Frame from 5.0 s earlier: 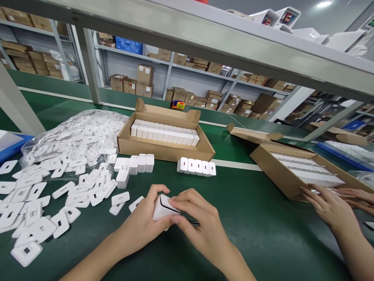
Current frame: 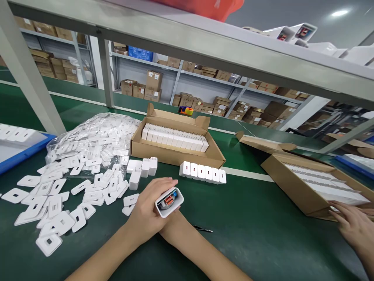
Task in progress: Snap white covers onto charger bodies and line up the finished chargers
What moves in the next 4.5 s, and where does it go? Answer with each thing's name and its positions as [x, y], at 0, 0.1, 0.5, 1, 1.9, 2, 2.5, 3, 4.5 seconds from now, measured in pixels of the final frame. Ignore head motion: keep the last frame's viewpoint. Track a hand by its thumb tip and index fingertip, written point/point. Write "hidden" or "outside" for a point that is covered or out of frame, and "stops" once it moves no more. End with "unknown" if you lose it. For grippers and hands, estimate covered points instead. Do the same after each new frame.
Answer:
white charger body: [169, 203] [169, 203] [172, 208] [176, 206] [176, 210] [177, 211] [176, 212] [176, 214] [176, 200]
white slotted cover: hidden hidden hidden [182, 190] [180, 196] [181, 196] [179, 197] [182, 204] [182, 194]
left hand: [176, 200]/[179, 183] [176, 202]/[180, 185] [177, 211]/[182, 196] [188, 210]/[182, 204] [187, 213]/[181, 210] [188, 214]/[181, 211] [188, 213]/[177, 212] [189, 212]/[179, 203] [176, 189]/[177, 191]
right hand: [338, 209]/[345, 210] [330, 208]/[339, 206] [268, 203]/[256, 194] [188, 190]/[184, 191] [189, 196]/[183, 199] [190, 197]/[183, 199] [188, 200]/[183, 202] [188, 209]/[180, 210] [180, 210]/[180, 206]

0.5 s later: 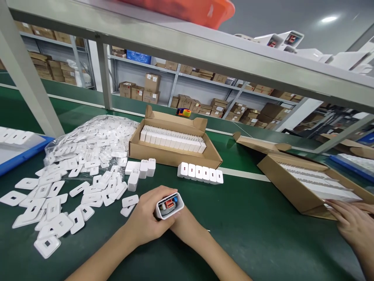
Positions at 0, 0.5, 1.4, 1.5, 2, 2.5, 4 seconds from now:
white charger body: [169, 207] [173, 205] [173, 209] [173, 210] [173, 211] [173, 212] [173, 199]
white slotted cover: hidden [179, 189] [177, 195] [178, 195] [176, 196] [178, 202] [179, 193]
left hand: [175, 210]/[179, 195] [185, 209]/[179, 203] [184, 211]/[178, 209] [185, 212]/[178, 210] [185, 211]/[174, 211] [186, 210]/[176, 202] [173, 189]/[174, 190]
right hand: [261, 200]/[250, 192] [185, 189]/[181, 191] [186, 195]/[180, 198] [186, 196]/[180, 198] [185, 199]/[179, 201] [184, 207]/[177, 209] [177, 209]/[177, 205]

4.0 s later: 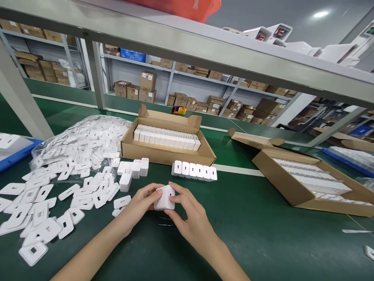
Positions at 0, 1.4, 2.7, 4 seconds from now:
white charger body: [164, 197] [167, 167] stops
white charger body: [144, 166] [144, 166] [145, 166] [128, 174]
white slotted cover: [170, 191] hidden [170, 166] [170, 166]
white slotted cover: [122, 202] [122, 202] [122, 202] [133, 204]
left hand: [164, 187]/[166, 189] [163, 201]/[167, 204] [162, 206]/[168, 211] [138, 170]/[136, 165]
right hand: [169, 207]/[168, 204] [170, 172]/[167, 170] [146, 177]/[141, 158] [138, 212]/[133, 212]

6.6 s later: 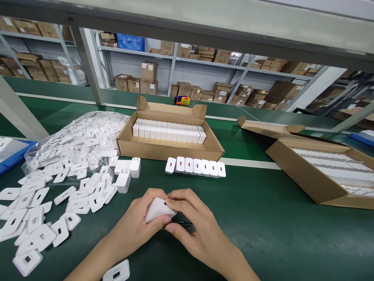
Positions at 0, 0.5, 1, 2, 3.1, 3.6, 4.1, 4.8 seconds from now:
white charger body: [160, 212] [162, 205] [162, 204] [154, 206] [162, 162] stops
white charger body: [123, 182] [123, 182] [123, 182] [123, 182] [123, 182] [123, 182] [123, 182] [139, 182]
white slotted cover: [165, 205] [165, 203] [165, 205] [150, 206] hidden [162, 162] stops
left hand: [168, 213]/[167, 205] [162, 193]/[166, 196] [161, 198]/[165, 195] [147, 182]/[155, 183] [144, 179]/[156, 185] [144, 181]/[155, 187] [146, 183]/[158, 191] [136, 189]/[136, 170]
right hand: [167, 221]/[162, 208] [170, 209]/[164, 204] [169, 205]/[165, 195] [155, 215]/[156, 212] [161, 168]/[162, 165] [172, 167]/[170, 158] [157, 175]/[153, 167] [137, 177]/[136, 172]

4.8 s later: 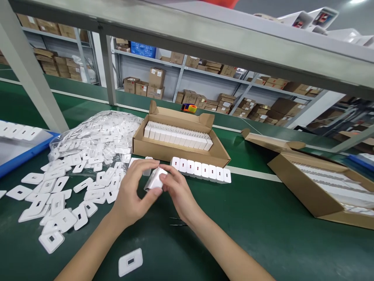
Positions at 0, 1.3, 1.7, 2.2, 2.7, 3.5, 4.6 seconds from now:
white charger body: [155, 180] [173, 202] [181, 223] [184, 226] [181, 225] [183, 216] [186, 214]
white slotted cover: [130, 261] hidden [193, 218] [195, 213] [191, 216] [187, 207] [188, 214]
left hand: [162, 184]/[162, 168] [185, 215]/[189, 194] [194, 240]/[188, 225] [195, 239]/[195, 214] [193, 227]/[189, 212] [187, 199]/[189, 208] [186, 206]/[189, 207]

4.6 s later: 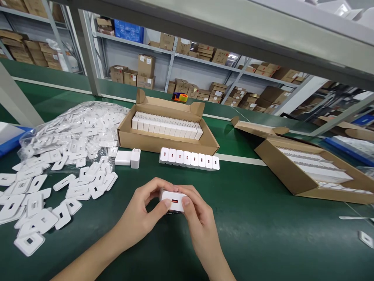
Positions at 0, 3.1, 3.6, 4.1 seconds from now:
white charger body: [174, 201] hidden hidden [158, 155]

